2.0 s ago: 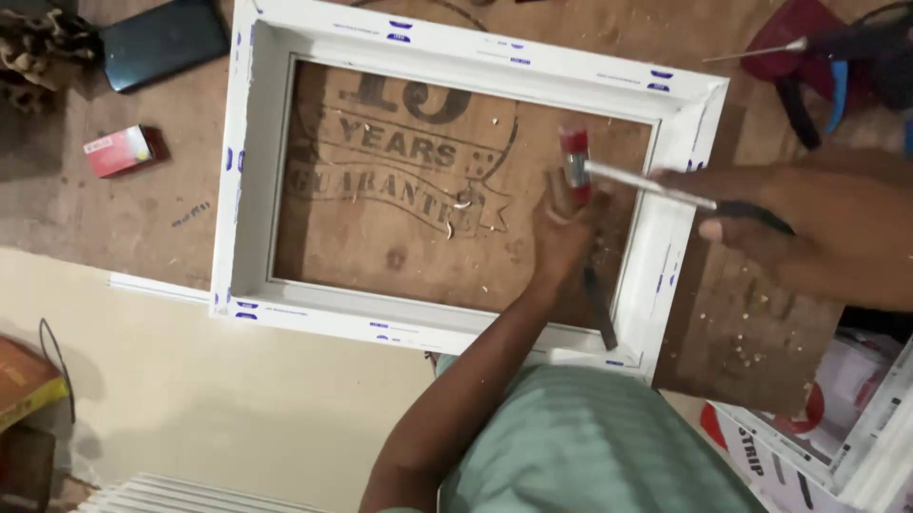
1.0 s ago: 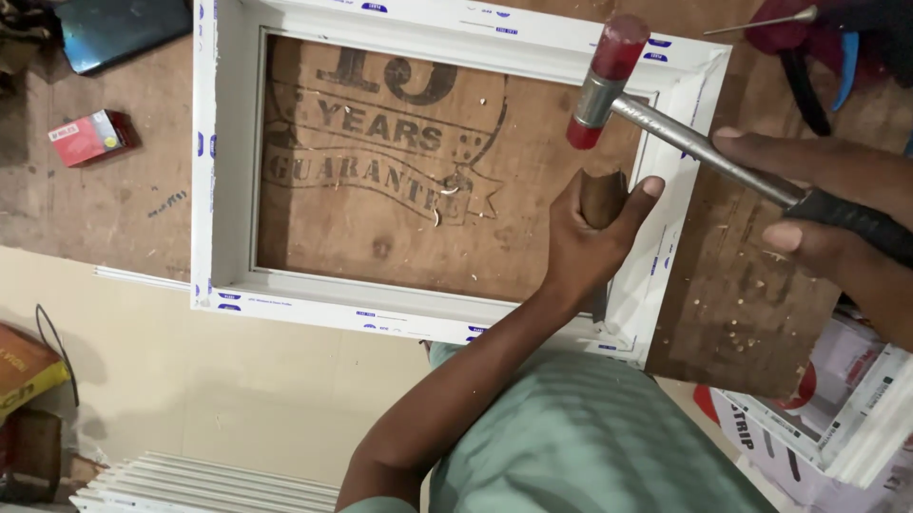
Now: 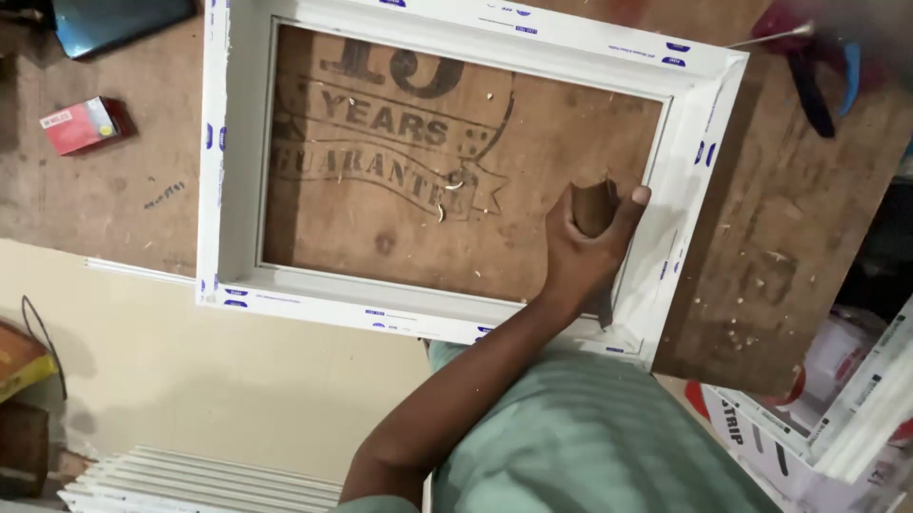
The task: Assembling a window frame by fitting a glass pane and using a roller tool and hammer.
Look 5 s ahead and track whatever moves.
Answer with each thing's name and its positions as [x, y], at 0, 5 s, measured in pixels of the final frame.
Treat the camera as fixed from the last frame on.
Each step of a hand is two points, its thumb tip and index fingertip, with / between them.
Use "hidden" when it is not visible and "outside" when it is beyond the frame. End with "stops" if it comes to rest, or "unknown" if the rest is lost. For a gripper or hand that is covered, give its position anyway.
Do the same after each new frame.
wooden-handled chisel: [598, 245] [747, 268]
left hand: [644, 197]/[618, 216] [828, 249]/[809, 221]

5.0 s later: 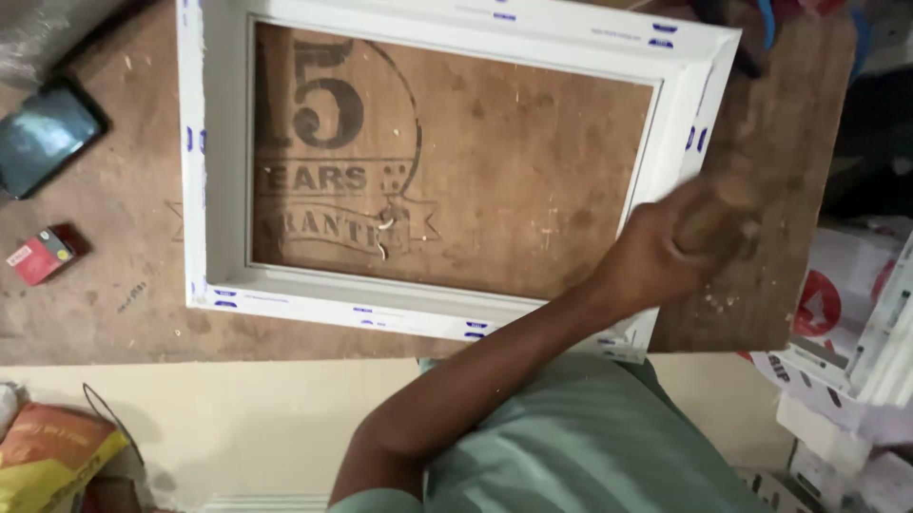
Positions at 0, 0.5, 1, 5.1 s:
wooden-handled chisel: [678, 256] [577, 239] [569, 257] [713, 242]
left hand: [749, 225]/[730, 195] [617, 188]/[594, 201] [599, 205]/[579, 220] [776, 225]/[765, 198]

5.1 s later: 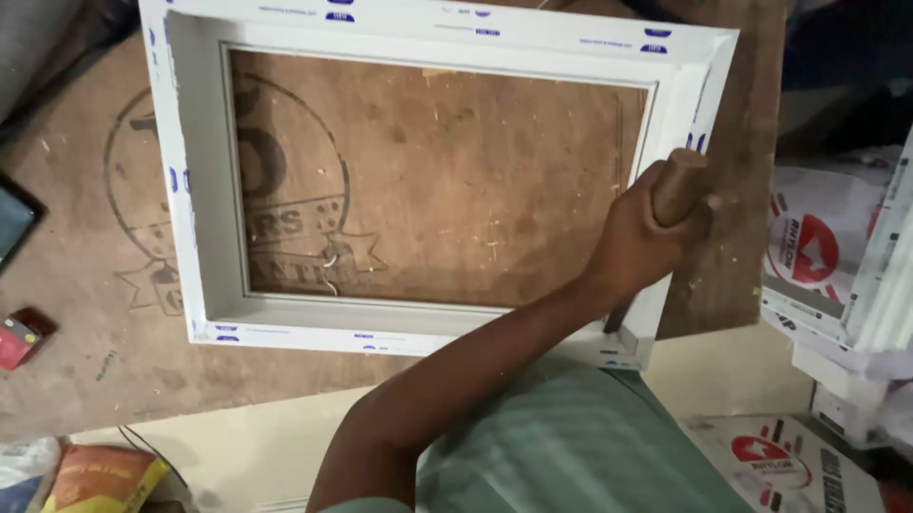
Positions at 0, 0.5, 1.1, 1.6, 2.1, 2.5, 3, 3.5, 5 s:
white window frame: [435, 185] [435, 185] [435, 185] [435, 185] [435, 185] [435, 185] [453, 211] [424, 315] outside
red-tipped mallet with black grip: hidden hidden [874, 211] [757, 264] [384, 416] outside outside outside outside
wooden-handled chisel: [653, 235] [669, 253] [535, 189] [398, 400] [346, 438] outside outside outside outside
left hand: [710, 213]/[701, 182] [739, 239]/[735, 210] [584, 183]/[567, 141] [463, 352]/[421, 357] [391, 394]/[383, 384] [273, 494]/[269, 494] [238, 497]/[234, 500] [139, 505]/[129, 496] outside

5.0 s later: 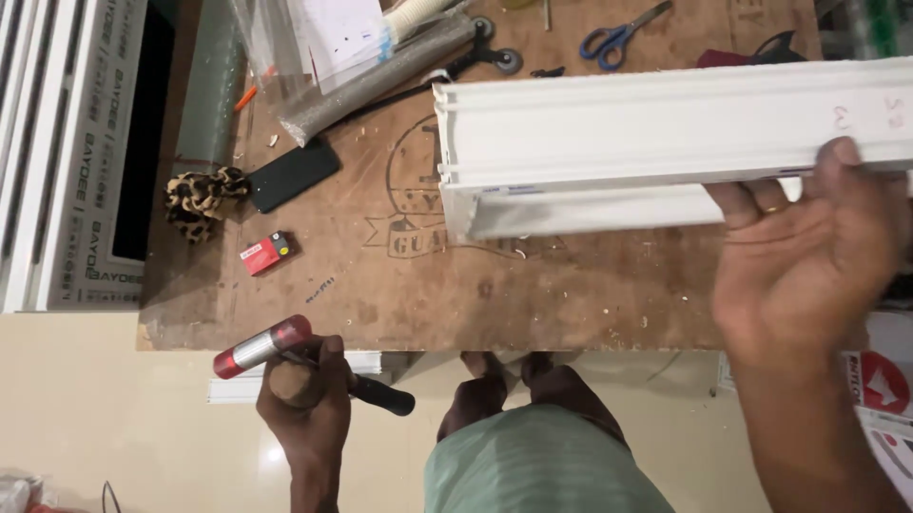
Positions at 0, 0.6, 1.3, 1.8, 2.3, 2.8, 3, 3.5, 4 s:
white window frame: [678, 150] [680, 281] outside [646, 371] [607, 247] [615, 240] [623, 221] [613, 223] [613, 223]
red-tipped mallet with black grip: [325, 373] [326, 448] outside [314, 511] [315, 368] [395, 252] [483, 225] [623, 210] [651, 223]
wooden-handled chisel: [294, 385] [292, 459] outside [298, 509] [292, 362] [358, 262] [458, 202] [566, 184] [550, 196]
left hand: [337, 343]/[328, 348] [336, 413]/[326, 417] outside [328, 474]/[314, 466] [328, 340]/[314, 336] [412, 232]/[405, 230] [506, 197]/[497, 190] [625, 173]/[591, 158] [588, 198]/[567, 177]
right hand: [830, 164]/[802, 145] [703, 340]/[710, 309] outside [688, 296]/[703, 275] [592, 196]/[610, 185] [612, 361]/[595, 322] [611, 332]/[610, 291] [613, 270]/[616, 234] [636, 266]/[639, 242]

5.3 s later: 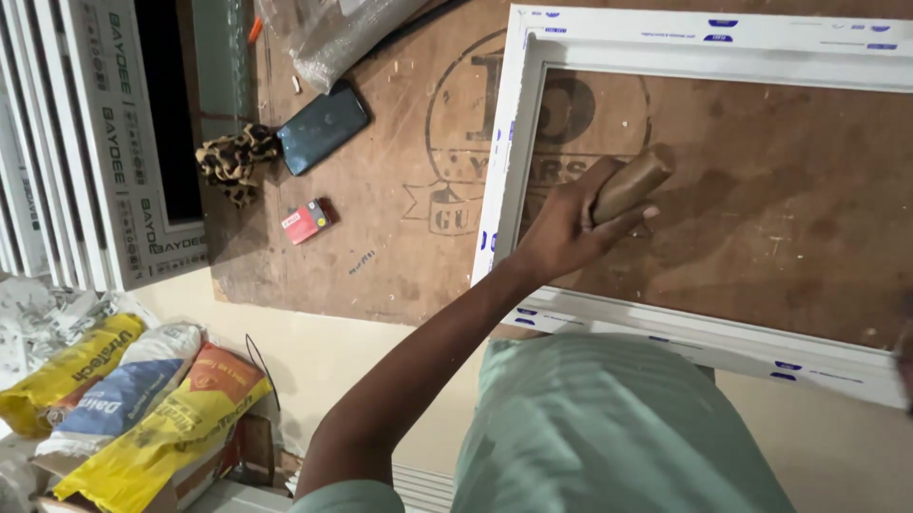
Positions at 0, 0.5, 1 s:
wooden-handled chisel: [599, 211] [595, 218] [577, 198]
left hand: [651, 216]/[635, 184] [646, 219]/[633, 179] [635, 197]/[607, 163]

